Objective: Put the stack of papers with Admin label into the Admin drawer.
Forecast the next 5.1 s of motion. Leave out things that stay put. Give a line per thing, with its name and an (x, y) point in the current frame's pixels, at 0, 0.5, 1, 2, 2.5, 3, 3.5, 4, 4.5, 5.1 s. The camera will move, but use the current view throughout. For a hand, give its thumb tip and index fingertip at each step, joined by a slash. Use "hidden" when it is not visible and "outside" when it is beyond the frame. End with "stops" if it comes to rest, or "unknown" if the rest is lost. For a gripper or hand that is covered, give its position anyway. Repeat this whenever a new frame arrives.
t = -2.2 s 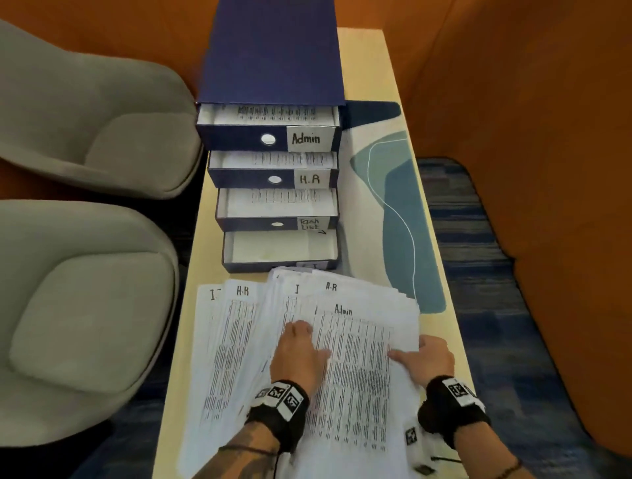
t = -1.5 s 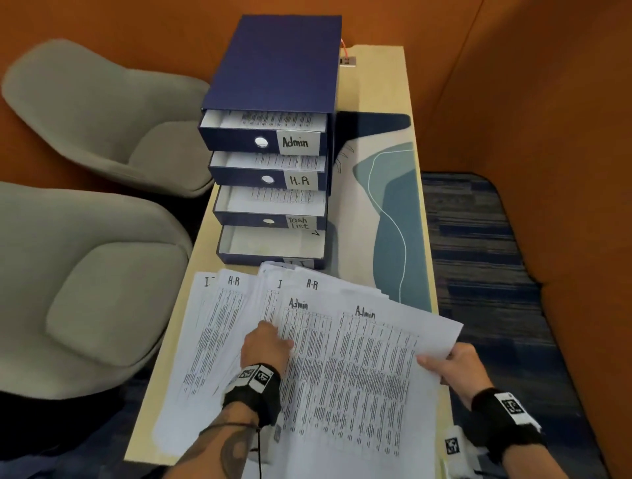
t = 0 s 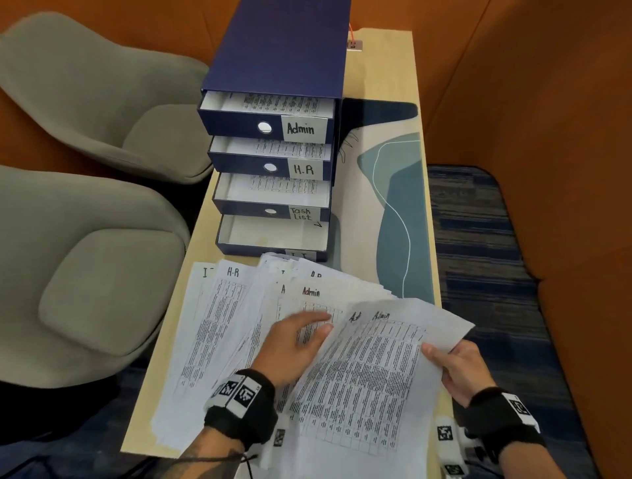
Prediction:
stack of papers labeled Admin: (363, 385) (364, 381) (363, 391) (377, 398) (375, 399) (356, 393) (371, 379) (354, 391) stops
left hand: (331, 325)/(332, 311) (326, 329)/(308, 338) (314, 322)/(317, 312) (304, 324)/(291, 320) (279, 314)/(270, 315) (326, 332)/(325, 344) (293, 299)/(277, 301) (324, 328)/(328, 327) (268, 299)/(265, 303) (303, 317)/(306, 322)
right hand: (424, 351)/(419, 334) (421, 348)/(420, 338) (422, 351)/(419, 333) (435, 359)/(438, 348) (434, 355)/(435, 347) (410, 344)/(403, 321) (420, 338)/(425, 329) (398, 340)/(399, 322) (420, 347)/(414, 331) (413, 340)/(409, 334)

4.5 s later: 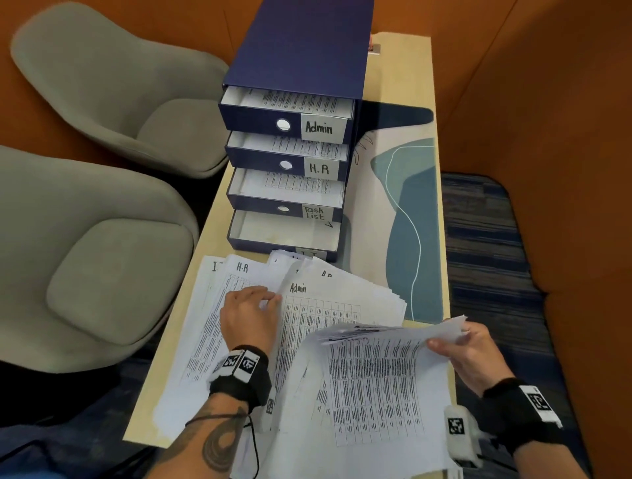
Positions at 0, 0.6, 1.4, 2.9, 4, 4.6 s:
stack of papers labeled Admin: (370, 393) (368, 390) (388, 373) (364, 296) (370, 328) (373, 311)
left hand: (277, 296)/(274, 300) (313, 315)/(316, 321) (324, 304)/(299, 298) (288, 396)/(282, 339) (312, 349)/(294, 323) (301, 330)/(290, 318)
right hand: (431, 352)/(423, 336) (423, 345)/(419, 338) (455, 322)/(455, 305) (456, 290)/(457, 271) (432, 345)/(440, 326) (441, 331)/(443, 323)

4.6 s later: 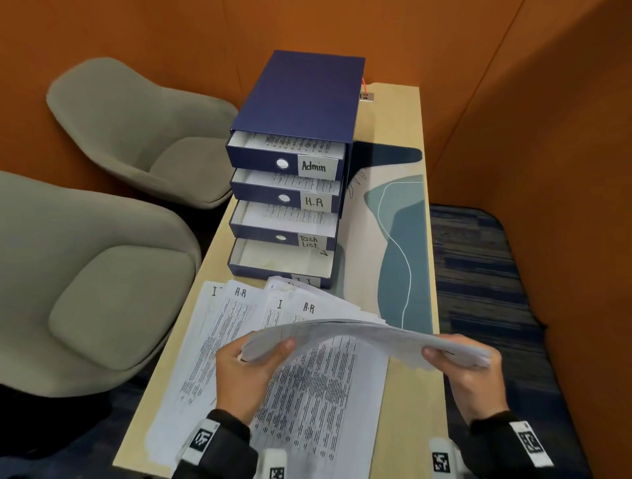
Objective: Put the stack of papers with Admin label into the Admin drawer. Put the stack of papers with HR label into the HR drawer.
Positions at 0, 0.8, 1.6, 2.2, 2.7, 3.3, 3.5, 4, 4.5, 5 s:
stack of papers labeled Admin: (360, 334) (347, 337) (310, 305) (285, 218) (278, 192) (285, 157) (281, 160) (289, 140) (307, 147) (291, 145)
stack of papers labeled HR: (314, 395) (314, 395) (314, 395) (314, 395) (314, 395) (314, 395) (314, 395) (314, 395) (314, 395) (307, 361)
left hand: (291, 351)/(281, 339) (287, 342)/(278, 324) (286, 295)/(275, 281) (240, 211)/(250, 203) (222, 185)/(241, 184) (228, 146)/(237, 150) (233, 165)/(239, 165) (255, 153)/(258, 140) (297, 146)/(278, 167) (296, 342)/(281, 331)
right hand: (425, 354)/(426, 346) (412, 346)/(414, 322) (387, 262)/(398, 234) (319, 209)/(327, 204) (326, 184)/(314, 180) (321, 159)/(330, 156) (315, 140)/(321, 149) (314, 131)/(321, 141) (363, 276)/(364, 275) (360, 361)/(382, 369)

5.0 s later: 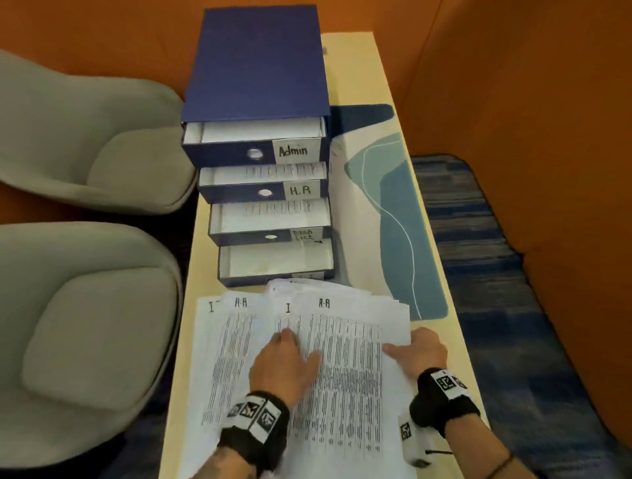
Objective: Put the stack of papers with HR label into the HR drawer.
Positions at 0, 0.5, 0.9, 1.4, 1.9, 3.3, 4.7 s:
stack of papers labeled HR: (348, 380) (377, 393) (381, 395) (397, 398) (401, 405) (420, 409) (425, 426)
left hand: (317, 347)/(297, 338) (337, 355)/(313, 337) (323, 340)/(320, 342) (315, 340)/(319, 342) (338, 339)/(329, 318) (387, 379)/(354, 318) (309, 319)/(290, 307)
right hand: (383, 346)/(405, 347) (433, 358)/(432, 353) (420, 348)/(423, 347) (438, 351)/(437, 342) (421, 344)/(427, 336) (449, 355)/(434, 326) (428, 349)/(426, 340)

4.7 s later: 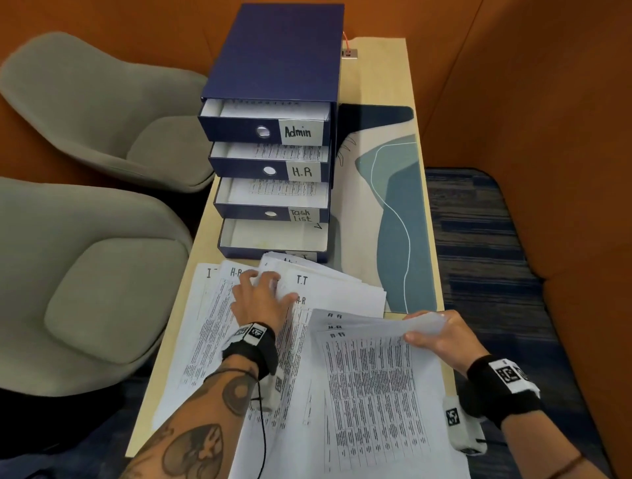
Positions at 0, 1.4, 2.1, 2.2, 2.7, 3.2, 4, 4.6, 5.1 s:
stack of papers labeled HR: (377, 395) (357, 311) (366, 314) (365, 312) (346, 319) (347, 285) (296, 254) (279, 247) (269, 212)
left hand: (295, 294)/(280, 282) (325, 342)/(285, 296) (280, 319)/(276, 305) (276, 322)/(278, 308) (288, 330)/(276, 317) (270, 316)/(264, 300) (239, 278)/(232, 272) (195, 232)/(221, 250) (192, 199)/(209, 202)
right hand: (405, 337)/(404, 328) (418, 303)/(402, 305) (427, 315)/(430, 293) (437, 314)/(428, 297) (413, 317)/(417, 302) (409, 285)/(414, 279) (387, 260)/(415, 249) (310, 247)/(309, 216) (299, 207)/(295, 199)

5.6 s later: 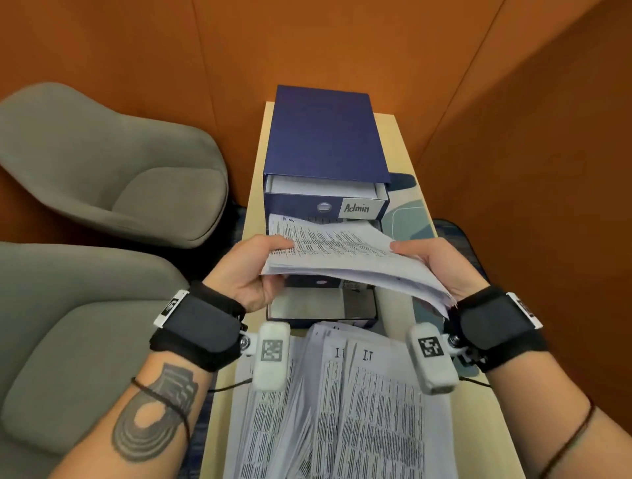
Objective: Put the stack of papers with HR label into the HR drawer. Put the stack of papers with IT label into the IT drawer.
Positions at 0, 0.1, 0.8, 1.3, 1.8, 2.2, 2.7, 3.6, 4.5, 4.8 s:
stack of papers labeled HR: (346, 255) (340, 243) (328, 226) (315, 223) (322, 223) stops
stack of papers labeled IT: (390, 415) (390, 415) (390, 415) (390, 415) (403, 450) (419, 465) (442, 466) (452, 475) stops
left hand: (293, 246)/(303, 248) (292, 232)/(299, 238) (280, 247)/(286, 262) (362, 404)/(337, 383) (365, 422)/(352, 410) (362, 415)/(351, 410) (384, 424)/(379, 423) (379, 420)/(366, 414) (357, 384)/(355, 390) (385, 411)/(368, 407)
right hand: (391, 252)/(376, 252) (390, 254)/(379, 251) (370, 249)/(366, 241) (366, 238)/(357, 232) (445, 422)/(452, 418) (462, 432)/(460, 422) (462, 419)/(458, 407) (483, 431)/(474, 416) (479, 431)/(478, 421) (472, 418)/(459, 402)

